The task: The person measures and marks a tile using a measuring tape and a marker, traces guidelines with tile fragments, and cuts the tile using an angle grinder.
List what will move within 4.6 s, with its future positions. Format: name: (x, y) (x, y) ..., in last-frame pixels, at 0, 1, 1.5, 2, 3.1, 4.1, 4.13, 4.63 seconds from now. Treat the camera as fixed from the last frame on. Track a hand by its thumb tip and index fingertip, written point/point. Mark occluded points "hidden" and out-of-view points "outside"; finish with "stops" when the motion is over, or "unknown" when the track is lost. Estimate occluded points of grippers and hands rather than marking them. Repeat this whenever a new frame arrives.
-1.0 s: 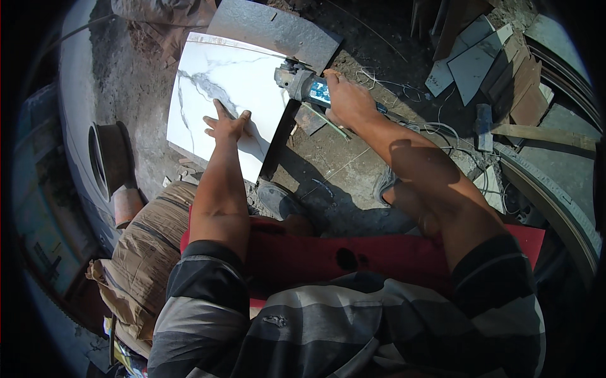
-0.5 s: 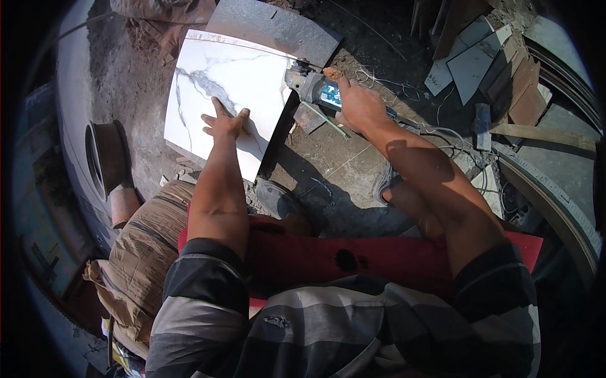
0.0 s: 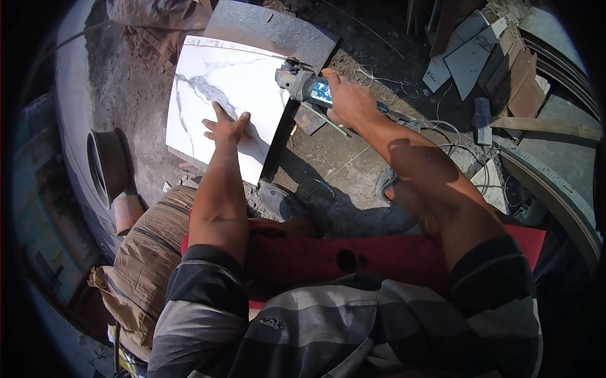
blue and gray angle grinder: (315, 89) (314, 89) (316, 90) (326, 93) (183, 63) (187, 61) stops
right hand: (334, 107)/(338, 83) (334, 108)/(335, 82) (336, 107)/(337, 84) (345, 113)/(349, 88) (199, 72)/(200, 51) (199, 67)/(200, 50) stops

